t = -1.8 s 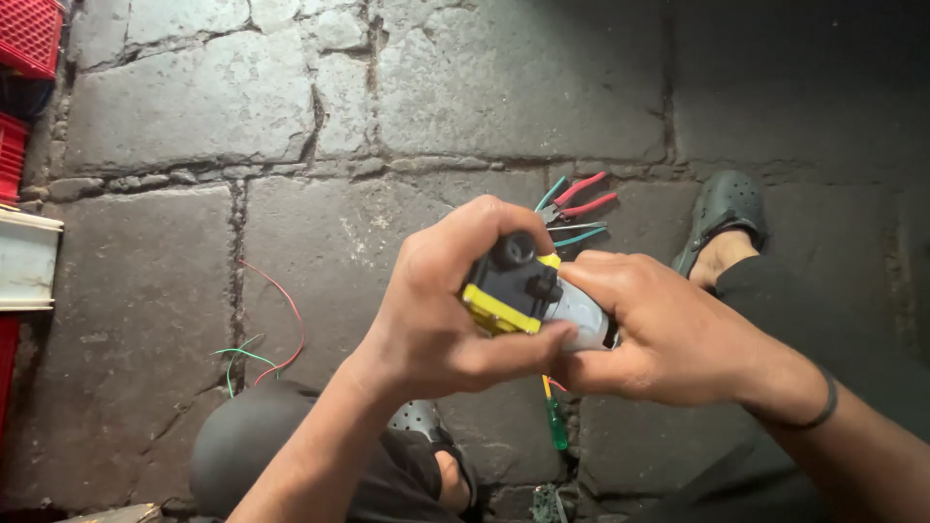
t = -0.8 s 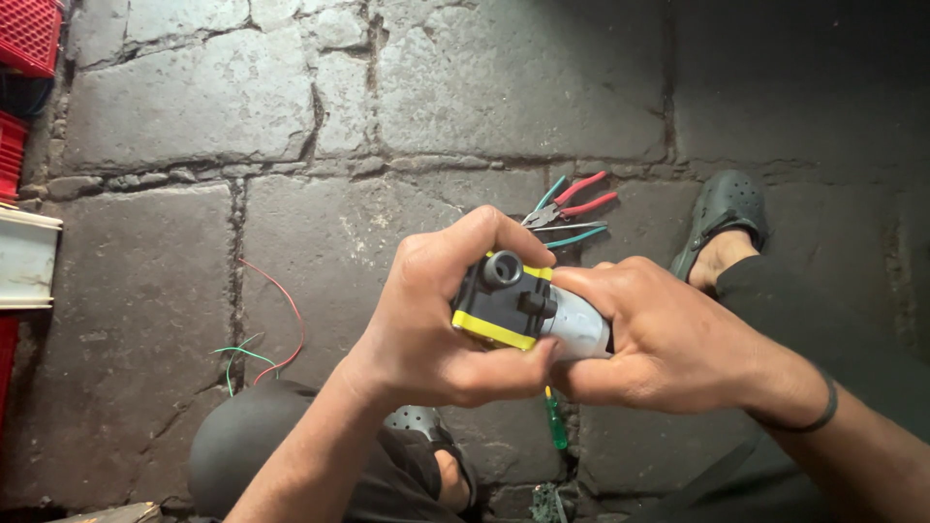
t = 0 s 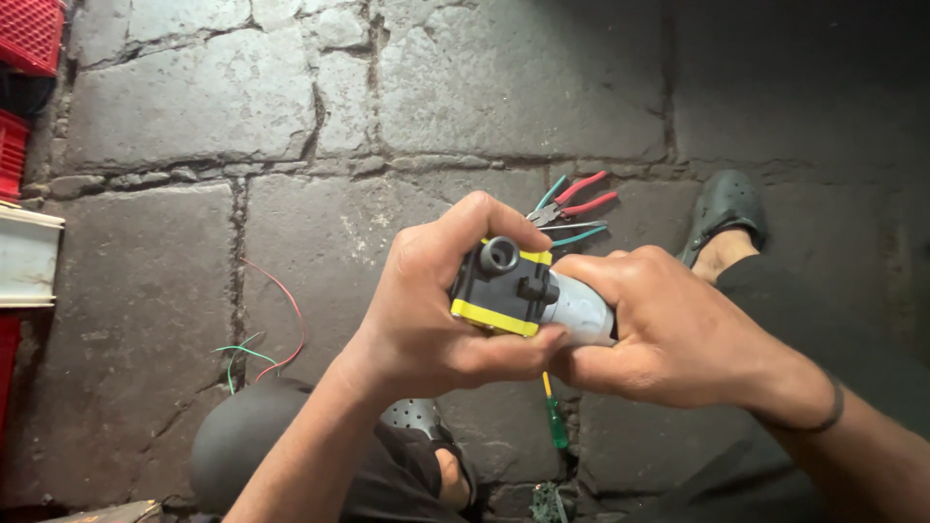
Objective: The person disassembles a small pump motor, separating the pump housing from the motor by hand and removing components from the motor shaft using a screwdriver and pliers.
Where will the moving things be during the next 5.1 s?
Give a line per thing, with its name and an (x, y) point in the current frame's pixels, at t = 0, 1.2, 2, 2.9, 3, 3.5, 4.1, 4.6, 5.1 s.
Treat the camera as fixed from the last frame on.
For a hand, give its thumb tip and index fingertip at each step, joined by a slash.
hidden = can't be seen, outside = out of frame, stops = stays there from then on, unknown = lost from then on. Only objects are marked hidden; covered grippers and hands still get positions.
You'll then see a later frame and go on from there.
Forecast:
yellow and black pump housing: (501, 288) (496, 284) (490, 282) (466, 281) (469, 283) (468, 285) (470, 286) (443, 348) (465, 354)
silver cylindrical motor with wires: (578, 311) (577, 308) (584, 317) (601, 332) (605, 337) (608, 338) (611, 340) (624, 322) (626, 299)
left hand: (560, 336)/(529, 251) (554, 336)/(524, 245) (545, 344)/(523, 252) (413, 180)/(508, 239) (419, 181)/(510, 244) (424, 185)/(507, 244) (430, 185)/(512, 243) (446, 303)/(565, 259) (479, 320)/(577, 264)
right hand: (554, 359)/(558, 325) (564, 360)/(556, 335) (572, 372)/(560, 341) (592, 399)/(578, 365) (597, 404)/(575, 372) (606, 406)/(577, 375) (615, 410)/(548, 360) (645, 393)/(584, 356) (642, 362)/(567, 316)

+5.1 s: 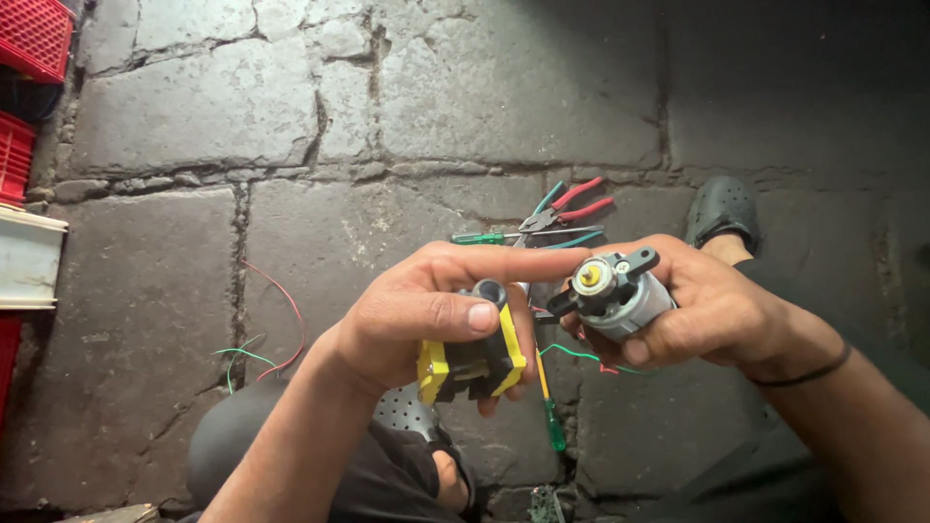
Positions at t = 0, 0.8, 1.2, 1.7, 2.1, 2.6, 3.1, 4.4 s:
yellow and black pump housing: (469, 349) (494, 296) (503, 315) (506, 338) (508, 359) (447, 271) (431, 249) (441, 328)
silver cylindrical motor with wires: (625, 299) (604, 304) (599, 304) (597, 302) (600, 319) (611, 308) (617, 301) (607, 276)
left hand: (484, 315)/(578, 265) (535, 317)/(541, 276) (549, 319)/(541, 278) (548, 313)/(529, 294) (541, 301)/(533, 295) (411, 187)/(444, 213) (406, 192)/(438, 217) (451, 320)/(437, 312)
right hand: (640, 360)/(568, 316) (593, 358)/(567, 326) (585, 351)/(568, 316) (585, 345)/(574, 314) (600, 365)/(575, 335) (602, 365)/(569, 321) (606, 358)/(573, 309) (587, 322)/(570, 281)

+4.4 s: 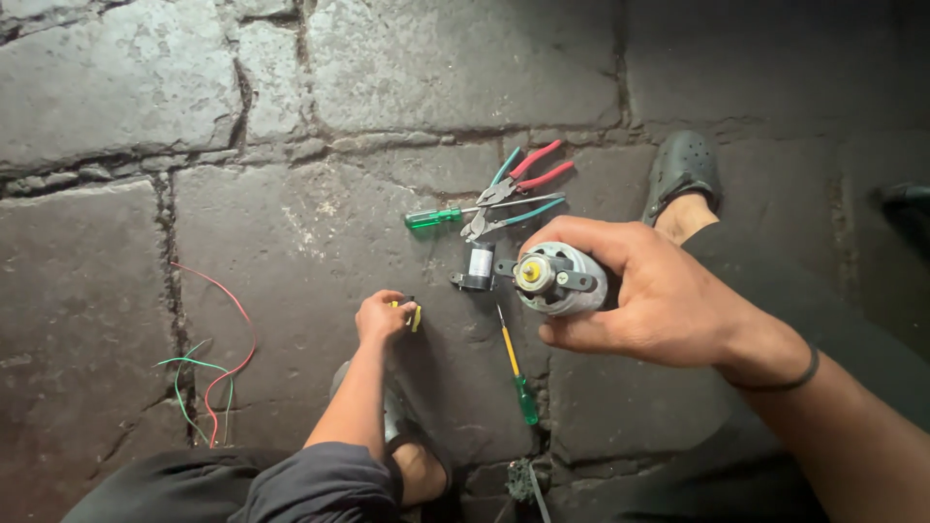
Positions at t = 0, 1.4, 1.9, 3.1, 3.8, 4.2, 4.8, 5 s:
yellow and black pump housing: (405, 314) (409, 238) (462, 199) (467, 251) (475, 297) stops
silver cylindrical motor with wires: (564, 280) (569, 278) (566, 287) (550, 293) (563, 313) (560, 317) stops
left hand: (414, 304)/(399, 297) (399, 230)/(409, 229) (443, 188)/(468, 166) (477, 257)/(485, 225) (546, 362)/(493, 259) (543, 360)/(494, 257) (542, 368)/(492, 265) (544, 349)/(490, 261)
right hand: (543, 336)/(523, 289) (548, 331)/(527, 277) (552, 312)/(525, 309) (531, 321)/(504, 309) (536, 376)/(523, 327) (531, 381)/(523, 336) (531, 387)/(517, 333) (521, 381)/(502, 316)

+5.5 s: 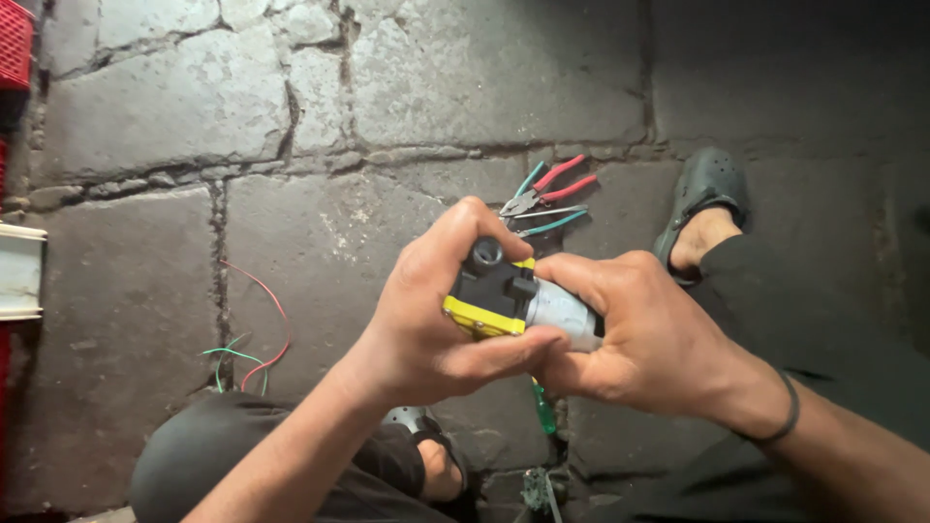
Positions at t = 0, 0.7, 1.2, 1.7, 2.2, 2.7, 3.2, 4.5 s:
yellow and black pump housing: (490, 291) (494, 244) (472, 253) (472, 259) (473, 254) (387, 207) (432, 236) hidden
silver cylindrical motor with wires: (564, 315) (559, 294) (553, 294) (555, 300) (553, 292) (560, 298) (564, 304) (537, 260)
left hand: (556, 342)/(511, 257) (351, 152)/(439, 159) (534, 293)/(495, 234) (524, 307)/(496, 253) (525, 292)/(498, 240) (393, 189)/(407, 185) (420, 213)/(434, 221) (555, 326)/(574, 215)
right hand: (529, 357)/(534, 317) (538, 304)/(516, 311) (508, 331)/(520, 326) (516, 349)/(521, 332) (514, 333)/(510, 318) (535, 352)/(504, 301) (542, 367)/(513, 288) (535, 287)/(539, 218)

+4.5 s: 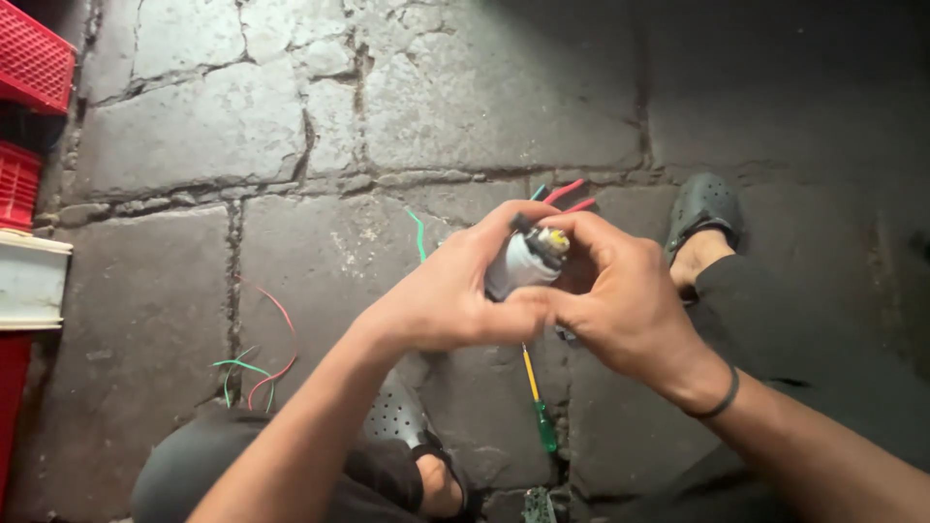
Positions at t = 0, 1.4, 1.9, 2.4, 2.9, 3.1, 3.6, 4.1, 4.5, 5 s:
silver cylindrical motor with wires: (523, 263) (498, 300) (495, 297) (497, 300) (495, 311) stops
left hand: (540, 323)/(556, 222) (516, 325)/(491, 290) (516, 325)/(498, 283) (517, 322)/(499, 286) (538, 357)/(523, 286) (538, 358)/(523, 285) (537, 352)/(521, 277) (542, 339)/(521, 274) stops
right hand: (521, 288)/(525, 225) (521, 256)/(541, 289) (518, 261)/(541, 294) (515, 275)/(547, 299) (515, 347)/(545, 289) (518, 348)/(544, 285) (524, 335)/(548, 283) (508, 328)/(552, 286) (511, 332)/(553, 289) (517, 335)/(548, 290)

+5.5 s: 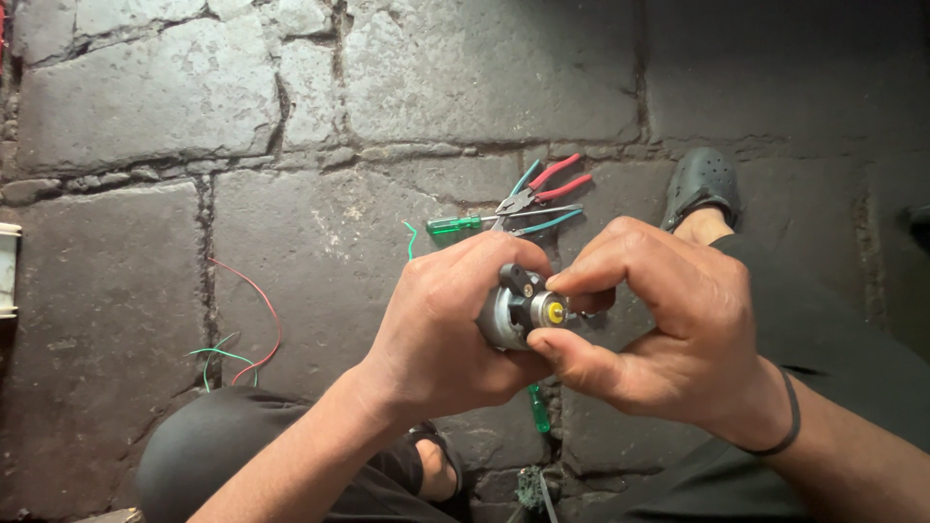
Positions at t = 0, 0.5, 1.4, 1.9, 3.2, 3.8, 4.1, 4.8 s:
silver cylindrical motor with wires: (510, 312) (506, 308) (457, 249) (439, 254) (434, 239) (435, 238) (439, 244) (454, 272)
red-handled pliers: (545, 186) (545, 186) (545, 186) (546, 177) (587, 338) (560, 324) (556, 328) (567, 338)
left hand: (558, 341)/(537, 272) (549, 328)/(530, 265) (490, 264)/(473, 214) (480, 281)/(459, 237) (452, 247)/(465, 205) (424, 229)/(456, 204) (431, 235)/(461, 212) (452, 250)/(458, 246)
right hand: (531, 337)/(570, 284) (561, 317)/(580, 298) (595, 145)/(596, 170) (574, 218)/(557, 181) (637, 385)/(610, 384) (639, 395)/(555, 364) (627, 394)/(591, 386) (587, 395)/(570, 387)

